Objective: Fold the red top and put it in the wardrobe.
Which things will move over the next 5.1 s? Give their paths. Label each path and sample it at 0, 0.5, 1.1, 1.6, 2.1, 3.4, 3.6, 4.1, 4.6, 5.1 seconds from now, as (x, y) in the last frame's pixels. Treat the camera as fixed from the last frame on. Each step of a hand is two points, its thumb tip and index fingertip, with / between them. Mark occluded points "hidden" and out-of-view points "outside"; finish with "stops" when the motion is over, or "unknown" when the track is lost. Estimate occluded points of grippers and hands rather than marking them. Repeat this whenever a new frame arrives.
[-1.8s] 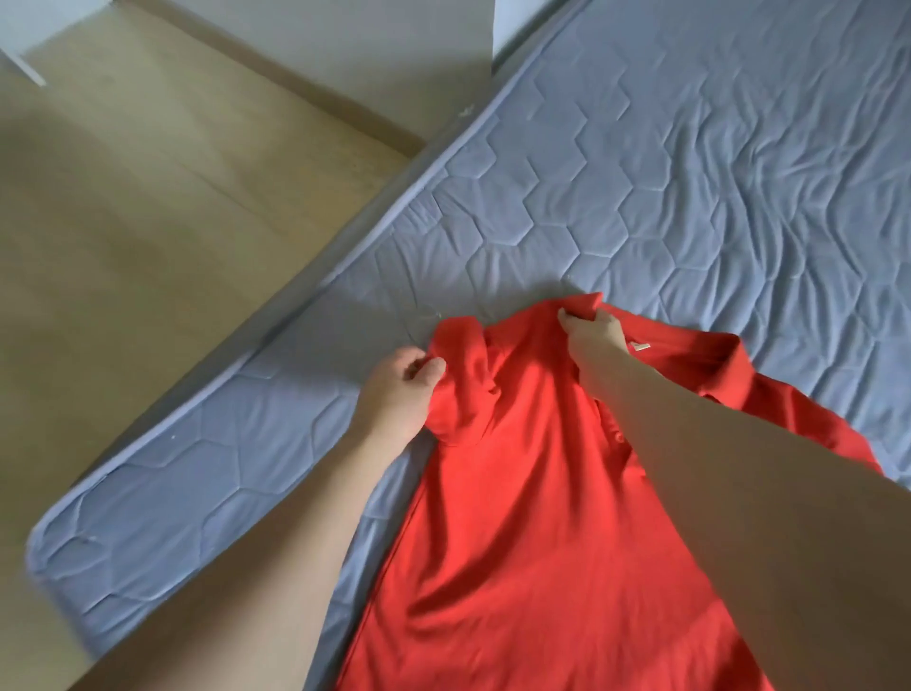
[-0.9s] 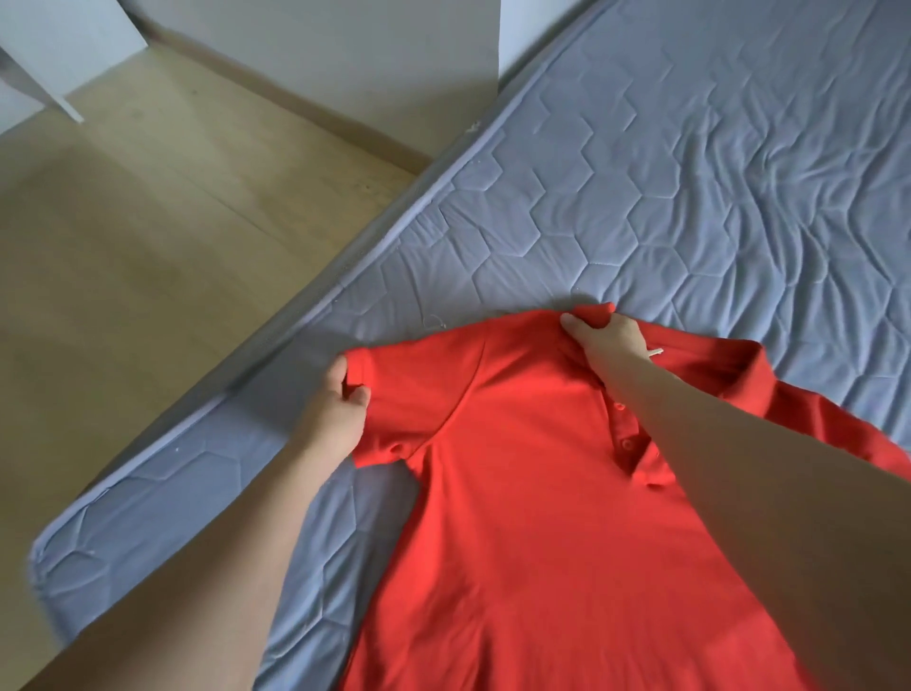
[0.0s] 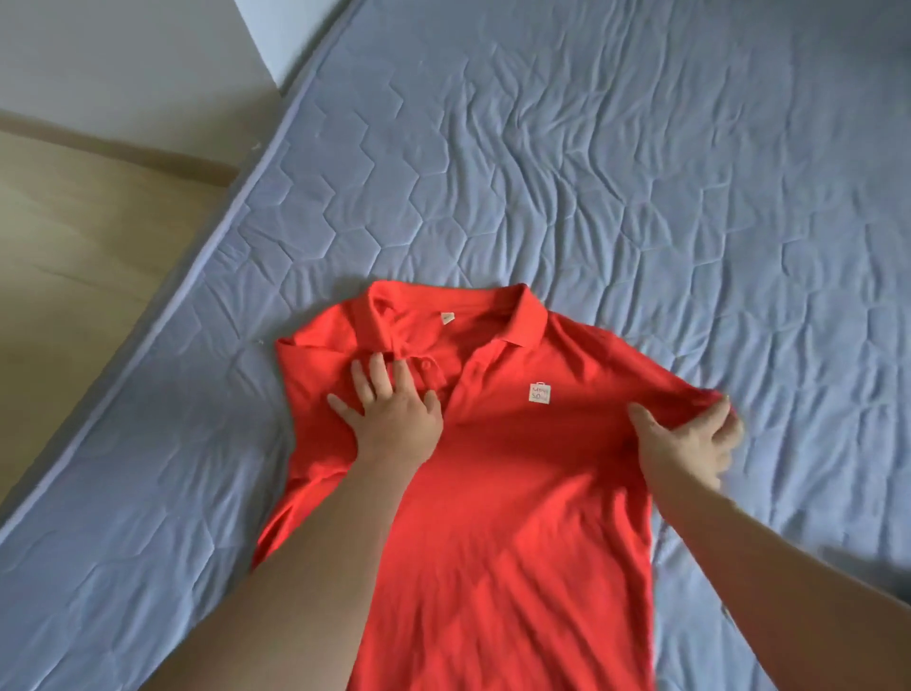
red polo shirt: (484, 513) (540, 554) (554, 566) (528, 547) (484, 527) (470, 528) (468, 514) (458, 586) (454, 592) (443, 580)
left hand: (430, 400)/(400, 365) (625, 358)/(624, 346) (702, 414)/(705, 411) (587, 357)/(628, 359) (460, 338)/(476, 313) (423, 389)/(388, 335) (421, 393)/(387, 336) (398, 395)/(358, 342) outside (167, 614)/(137, 658)
right hand: (639, 405)/(729, 398) (700, 450)/(716, 434) (709, 481)/(707, 481) (620, 483)/(599, 462) (572, 400)/(562, 377) (508, 389)/(545, 339) (511, 389)/(545, 343) (543, 416)/(600, 377) outside (708, 667)/outside

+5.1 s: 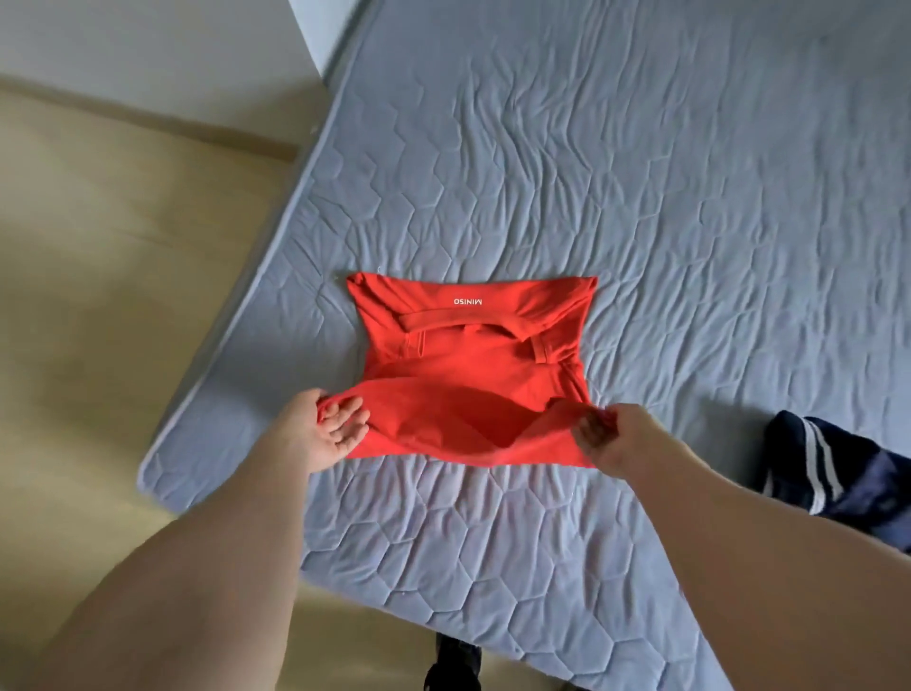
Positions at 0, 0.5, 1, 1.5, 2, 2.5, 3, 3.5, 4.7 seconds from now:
red polo shirt: (473, 378) (469, 347) (472, 349) (474, 341) (472, 346) (476, 346) (471, 341) (474, 349) (447, 352)
left hand: (334, 401)/(333, 408) (362, 271)/(358, 284) (362, 298)/(350, 293) (382, 278)/(374, 273) (368, 268)/(356, 268) (391, 281)/(378, 262) (372, 375)/(356, 382) (420, 338)/(413, 319) (377, 356)/(367, 375)
right hand: (603, 417)/(596, 417) (567, 278)/(566, 285) (591, 283)/(595, 298) (575, 270)/(593, 273) (578, 283)/(588, 292) (577, 281)/(589, 290) (471, 291)/(473, 258) (459, 317)/(468, 280) (360, 309)/(369, 293)

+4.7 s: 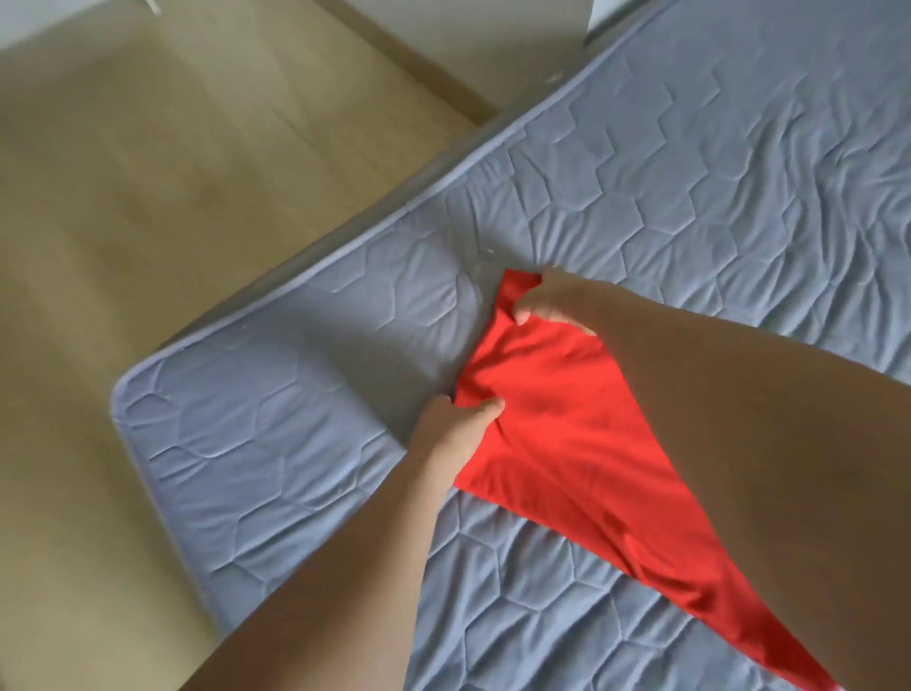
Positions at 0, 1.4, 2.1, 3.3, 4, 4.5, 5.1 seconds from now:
red polo shirt: (605, 449) (691, 608) (583, 517) (560, 495) (552, 506) (557, 498) (591, 506)
left hand: (502, 398)/(467, 412) outside (498, 443)/(483, 434) (446, 556)/(463, 580) (479, 510)/(461, 457) (513, 436)/(491, 406) (664, 415)/(621, 400)
right hand: (510, 322)/(527, 306) outside (613, 395)/(627, 393) (662, 481)/(681, 504) (609, 499)/(622, 436) (614, 438)/(629, 390) (684, 534)/(672, 537)

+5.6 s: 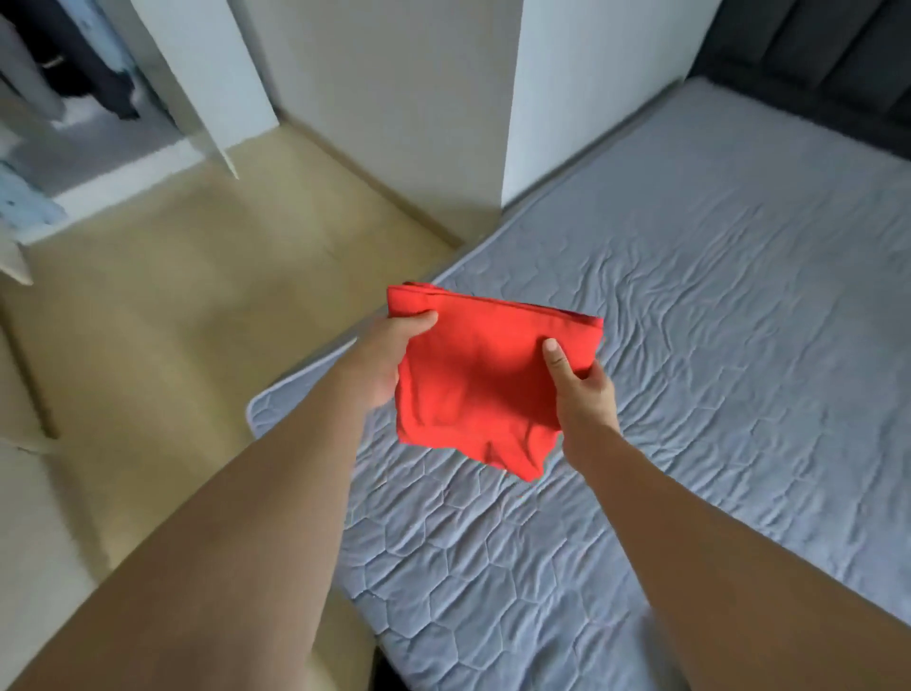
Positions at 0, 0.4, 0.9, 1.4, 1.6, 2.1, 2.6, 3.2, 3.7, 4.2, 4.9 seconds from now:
red polo shirt: (487, 378) outside outside outside outside outside outside outside outside outside outside
left hand: (442, 319)/(445, 316) outside unknown
right hand: (549, 335)/(551, 346) outside unknown

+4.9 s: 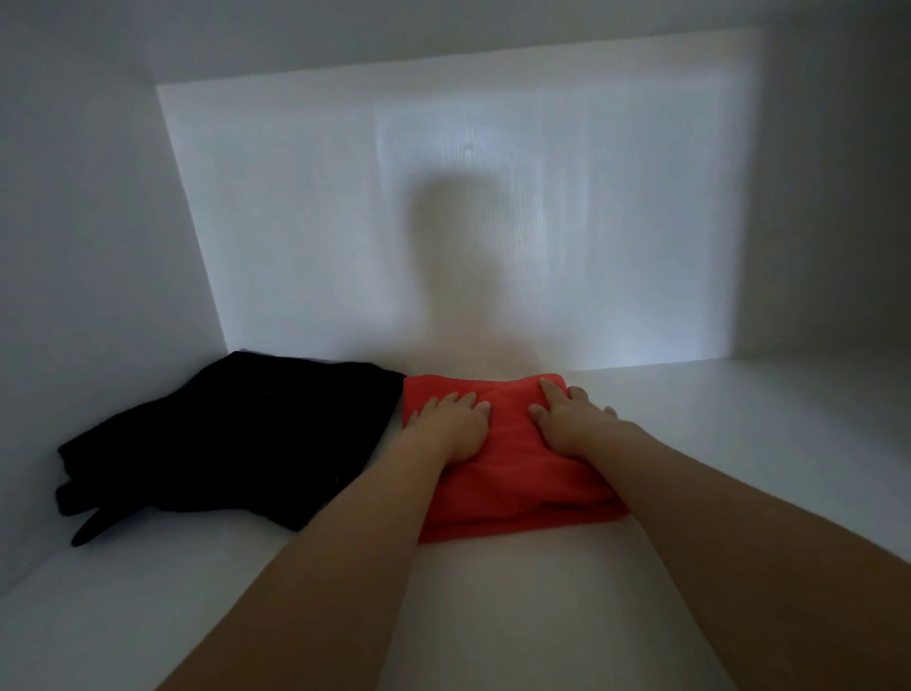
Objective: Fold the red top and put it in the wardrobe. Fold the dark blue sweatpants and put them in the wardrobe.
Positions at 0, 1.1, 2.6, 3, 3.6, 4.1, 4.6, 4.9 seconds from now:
red polo shirt: (505, 456) (498, 423) hidden hidden hidden hidden hidden hidden
left hand: (483, 402)/(468, 389) (475, 372)/(459, 371) unknown
right hand: (533, 401)/(547, 377) (547, 391)/(559, 349) unknown

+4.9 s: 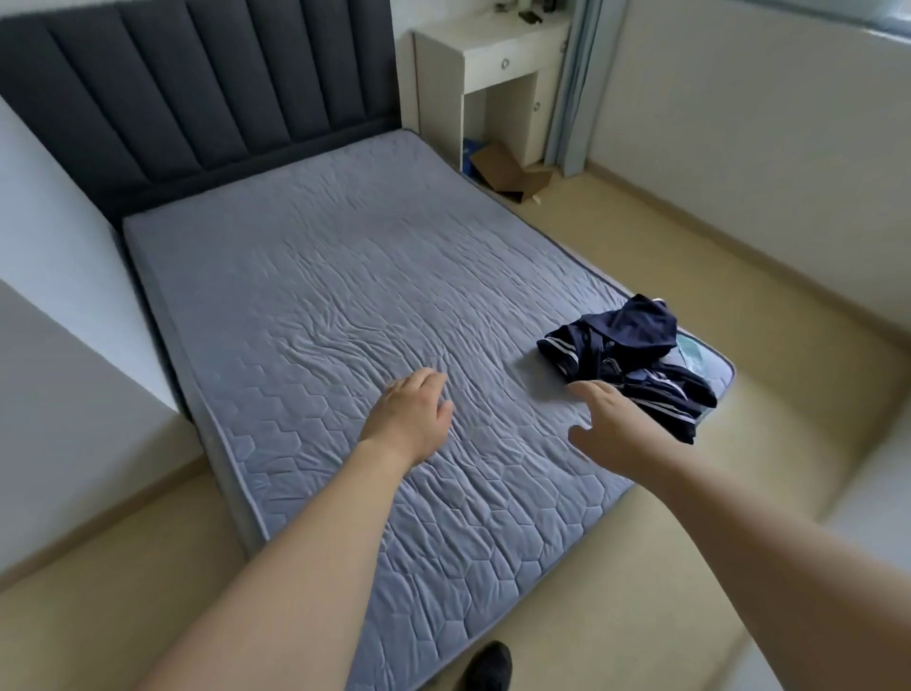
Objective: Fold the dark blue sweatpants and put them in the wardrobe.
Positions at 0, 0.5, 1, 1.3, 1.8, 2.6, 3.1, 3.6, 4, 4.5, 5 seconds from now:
dark blue sweatpants with white stripes: (626, 359) (626, 359) (626, 359) (611, 360) (602, 386) (574, 393) (582, 417) (577, 421) (576, 347) (576, 151) (459, 147)
left hand: (445, 395)/(441, 373) (554, 312)/(542, 309) (604, 292)/(593, 291) (596, 324)/(577, 323) (559, 369)/(561, 366) (535, 349)/(528, 348) (523, 404)/(510, 406) (521, 407)/(517, 408) (491, 363)/(499, 352) outside outside
right hand: (567, 424)/(566, 380) (659, 316)/(650, 299) (673, 289)/(659, 279) (636, 321)/(624, 305) (623, 348)/(602, 339) (598, 351)/(591, 337) (554, 362)/(542, 358) (528, 373)/(528, 372) (539, 278)/(537, 282) outside outside

